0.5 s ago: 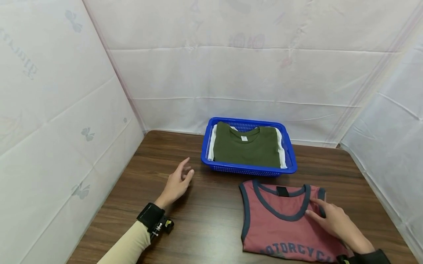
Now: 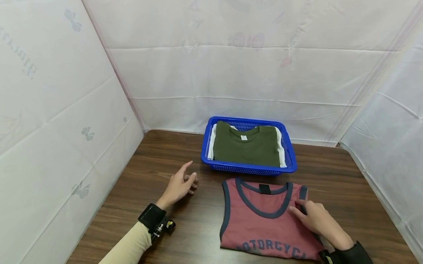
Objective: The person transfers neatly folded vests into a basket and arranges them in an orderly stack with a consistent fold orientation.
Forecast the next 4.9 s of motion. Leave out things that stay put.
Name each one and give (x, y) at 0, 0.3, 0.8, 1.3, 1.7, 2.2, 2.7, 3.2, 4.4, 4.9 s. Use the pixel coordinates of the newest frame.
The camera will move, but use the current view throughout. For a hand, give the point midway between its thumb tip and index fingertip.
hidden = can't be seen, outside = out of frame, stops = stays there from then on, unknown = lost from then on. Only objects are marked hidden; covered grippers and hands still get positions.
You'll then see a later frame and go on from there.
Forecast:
folded red vest with navy trim: (268, 221) (258, 220) (247, 218) (247, 217) (246, 217) (245, 217) (245, 217) (245, 217) (246, 215) (246, 207)
left hand: (189, 168) (193, 172) (196, 174) (202, 177) (206, 181) (206, 185) (209, 191) (210, 197) (204, 192) (197, 188)
right hand: (289, 207) (280, 206) (270, 205) (268, 203) (269, 200) (267, 199) (267, 203) (268, 205) (276, 204) (281, 200)

